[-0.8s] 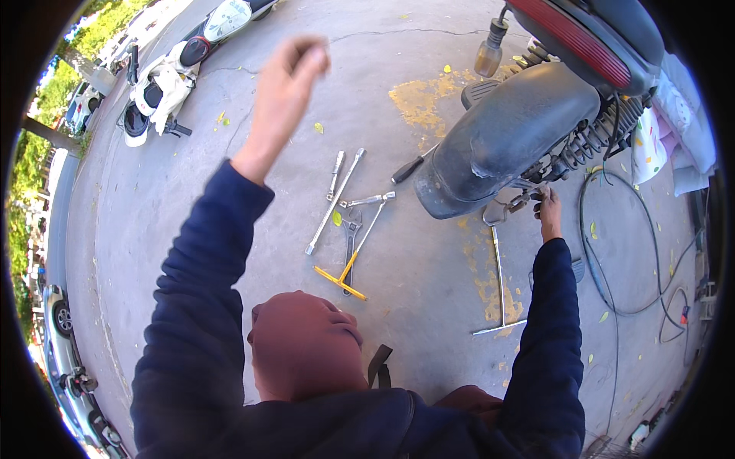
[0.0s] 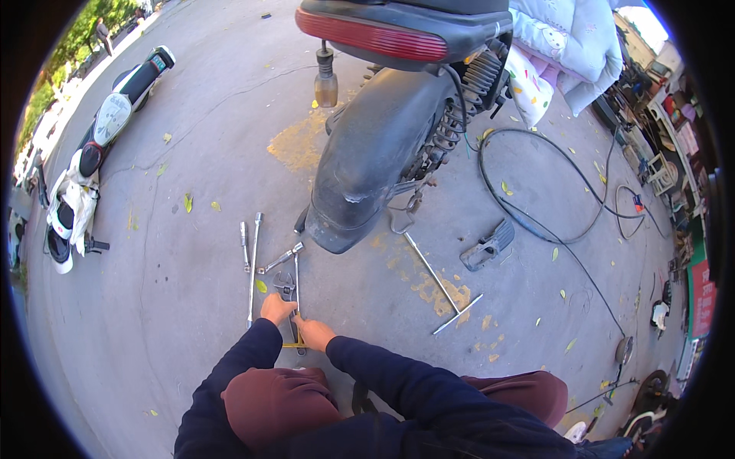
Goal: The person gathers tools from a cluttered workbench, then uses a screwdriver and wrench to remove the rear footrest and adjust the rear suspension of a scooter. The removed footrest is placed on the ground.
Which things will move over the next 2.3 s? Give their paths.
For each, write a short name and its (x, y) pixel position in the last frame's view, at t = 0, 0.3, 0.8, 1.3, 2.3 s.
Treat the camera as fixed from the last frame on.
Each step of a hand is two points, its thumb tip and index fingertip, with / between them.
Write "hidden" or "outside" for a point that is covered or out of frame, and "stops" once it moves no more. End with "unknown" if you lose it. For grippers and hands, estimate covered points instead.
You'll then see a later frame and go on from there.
black adjustable wrench: (289, 310) (287, 306) (350, 309) (414, 283) (433, 214)
yellow-handled T socket wrench: (299, 308) (317, 298) (320, 306) stops
left hand: (293, 304)/(281, 305) (291, 299)/(284, 298) (261, 187)/(257, 174) unknown
right hand: (303, 330)/(298, 320) (312, 315)/(317, 310) (339, 294)/(339, 304) (415, 254)/(408, 262) (430, 211)/(433, 213)

